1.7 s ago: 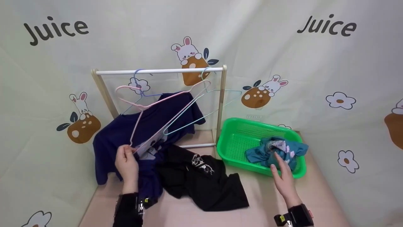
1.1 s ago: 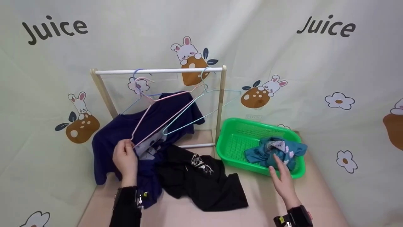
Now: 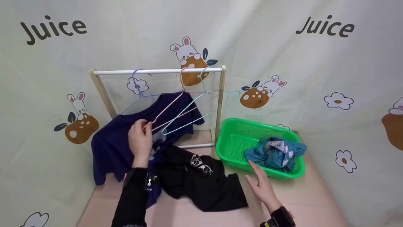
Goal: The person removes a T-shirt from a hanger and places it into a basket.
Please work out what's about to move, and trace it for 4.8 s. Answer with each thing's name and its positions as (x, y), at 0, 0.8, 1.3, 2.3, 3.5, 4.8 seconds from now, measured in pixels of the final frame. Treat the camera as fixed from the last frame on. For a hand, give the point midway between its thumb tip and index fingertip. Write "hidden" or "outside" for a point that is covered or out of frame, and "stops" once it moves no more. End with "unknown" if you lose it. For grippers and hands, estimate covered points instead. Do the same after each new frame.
black T-shirt: (199, 178) (199, 178) (199, 178) (191, 175) (243, 121) (247, 145)
left hand: (145, 124) (151, 142) (159, 153) (158, 157) (158, 164) (150, 159)
right hand: (245, 171) (213, 187) (205, 192) (212, 175) (275, 91) (253, 140)

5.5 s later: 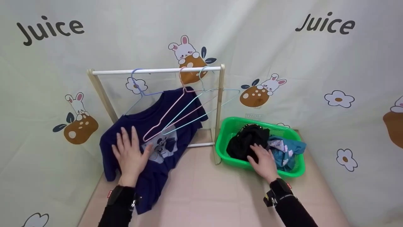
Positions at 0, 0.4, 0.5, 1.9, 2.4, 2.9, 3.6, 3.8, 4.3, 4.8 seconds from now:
navy blue T-shirt: (150, 139) (150, 139) (150, 139) (147, 143) (149, 155) (152, 159) (156, 166) (161, 166) (173, 168) (178, 172)
blue hanger: (145, 100) (145, 100) (145, 100) (141, 102) (143, 120) (141, 134) (151, 153) (161, 157) (179, 162) (185, 162)
left hand: (141, 137) (136, 124) unknown

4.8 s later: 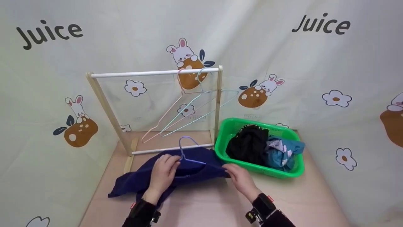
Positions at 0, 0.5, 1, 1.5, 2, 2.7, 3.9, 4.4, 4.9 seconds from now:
navy blue T-shirt: (178, 173) (179, 174) (182, 170) (183, 171) (188, 175) (189, 176) (183, 177) stops
blue hanger: (184, 163) (181, 165) (176, 161) (182, 160) (191, 163) (198, 161) (214, 157) (210, 157) (186, 139)
left hand: (178, 161) (180, 159) (169, 158) (172, 157) (187, 158) (186, 156) (171, 156) (166, 164) (142, 156)
right hand: (222, 171) (222, 171) (241, 161) (239, 164) (229, 161) (233, 165) (253, 162) (247, 158) (256, 152)

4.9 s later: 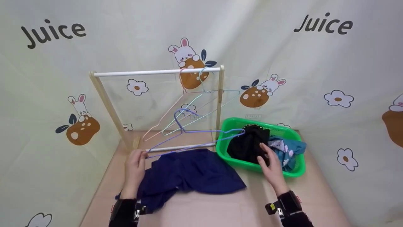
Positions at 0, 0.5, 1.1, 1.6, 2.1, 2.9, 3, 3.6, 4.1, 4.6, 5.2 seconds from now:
navy blue T-shirt: (183, 176) (183, 176) (183, 176) (183, 176) (183, 176) (183, 176) (183, 176) (183, 176) (179, 176) (185, 168) (225, 130)
blue hanger: (188, 139) (157, 121) (133, 119) (123, 117) (142, 105) (161, 106) stops
left hand: (144, 155) (118, 148) (100, 155) (97, 157) (104, 138) (115, 132) (116, 134) (132, 150) (138, 156) unknown
right hand: (257, 152) (262, 155) (262, 158) (261, 160) (258, 160) (228, 172) (225, 174) (217, 184) (216, 186) (220, 148) (252, 102)

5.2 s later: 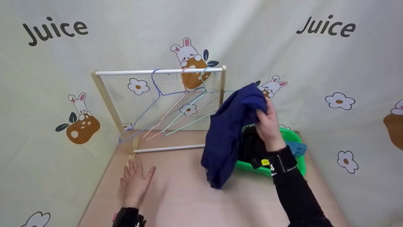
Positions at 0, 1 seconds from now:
navy blue T-shirt: (228, 131) (252, 135)
left hand: (144, 164) (153, 169)
right hand: (255, 103) (263, 113)

